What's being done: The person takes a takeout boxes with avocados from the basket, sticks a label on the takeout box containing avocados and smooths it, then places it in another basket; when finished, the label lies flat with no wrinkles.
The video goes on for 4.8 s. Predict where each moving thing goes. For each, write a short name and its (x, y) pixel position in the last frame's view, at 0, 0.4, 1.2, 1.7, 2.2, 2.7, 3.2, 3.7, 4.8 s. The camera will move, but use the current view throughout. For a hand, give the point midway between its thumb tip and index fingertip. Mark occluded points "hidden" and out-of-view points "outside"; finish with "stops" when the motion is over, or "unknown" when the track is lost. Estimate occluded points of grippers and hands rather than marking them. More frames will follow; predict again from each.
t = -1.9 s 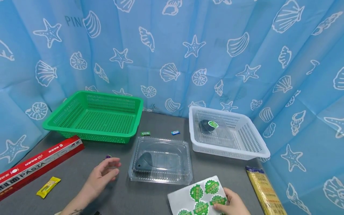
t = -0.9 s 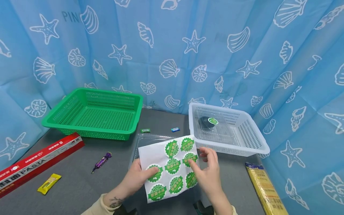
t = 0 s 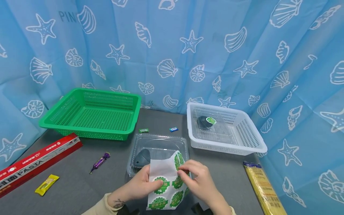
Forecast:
sheet of green stickers: (168, 181) (166, 182) (183, 185) (213, 196) (209, 194) (207, 197) stops
round green label: (178, 161) (180, 164) (217, 157) (256, 178) (253, 179) (225, 164) (176, 155) (160, 136) (161, 151)
left hand: (170, 176) (170, 175) (181, 175) (211, 192) (188, 207) (193, 205) (178, 153) (161, 130) (162, 149)
right hand: (181, 172) (183, 175) (229, 163) (272, 180) (269, 183) (243, 166) (193, 151) (171, 136) (169, 152)

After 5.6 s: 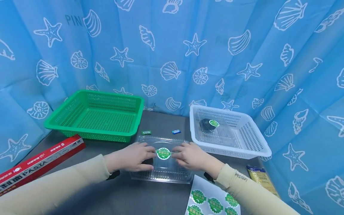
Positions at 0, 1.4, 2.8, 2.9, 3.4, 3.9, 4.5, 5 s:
round green label: (163, 153) (163, 152) (164, 153) (164, 153) (164, 153) (164, 155) (163, 154) (175, 138)
clear takeout box with avocado: (162, 160) (161, 159) (163, 162) (163, 162) (163, 162) (163, 164) (162, 165) (174, 149)
left hand: (158, 162) (144, 157) (108, 131) (109, 130) stops
right hand: (177, 158) (189, 161) (202, 158) (200, 158) (189, 157) (183, 159) (185, 160) (197, 146)

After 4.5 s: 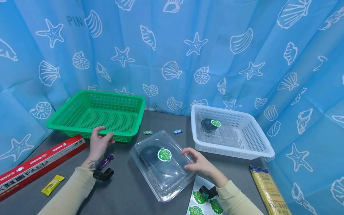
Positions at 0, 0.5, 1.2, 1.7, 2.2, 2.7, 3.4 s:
round green label: (164, 155) (176, 138) (241, 109) (260, 117) (257, 120) (254, 122) (252, 125)
clear takeout box with avocado: (163, 165) (175, 149) (238, 117) (256, 126) (253, 129) (250, 131) (248, 133)
right hand: (186, 160) (198, 147) (260, 121) (282, 128) (280, 130) (274, 129) (268, 133)

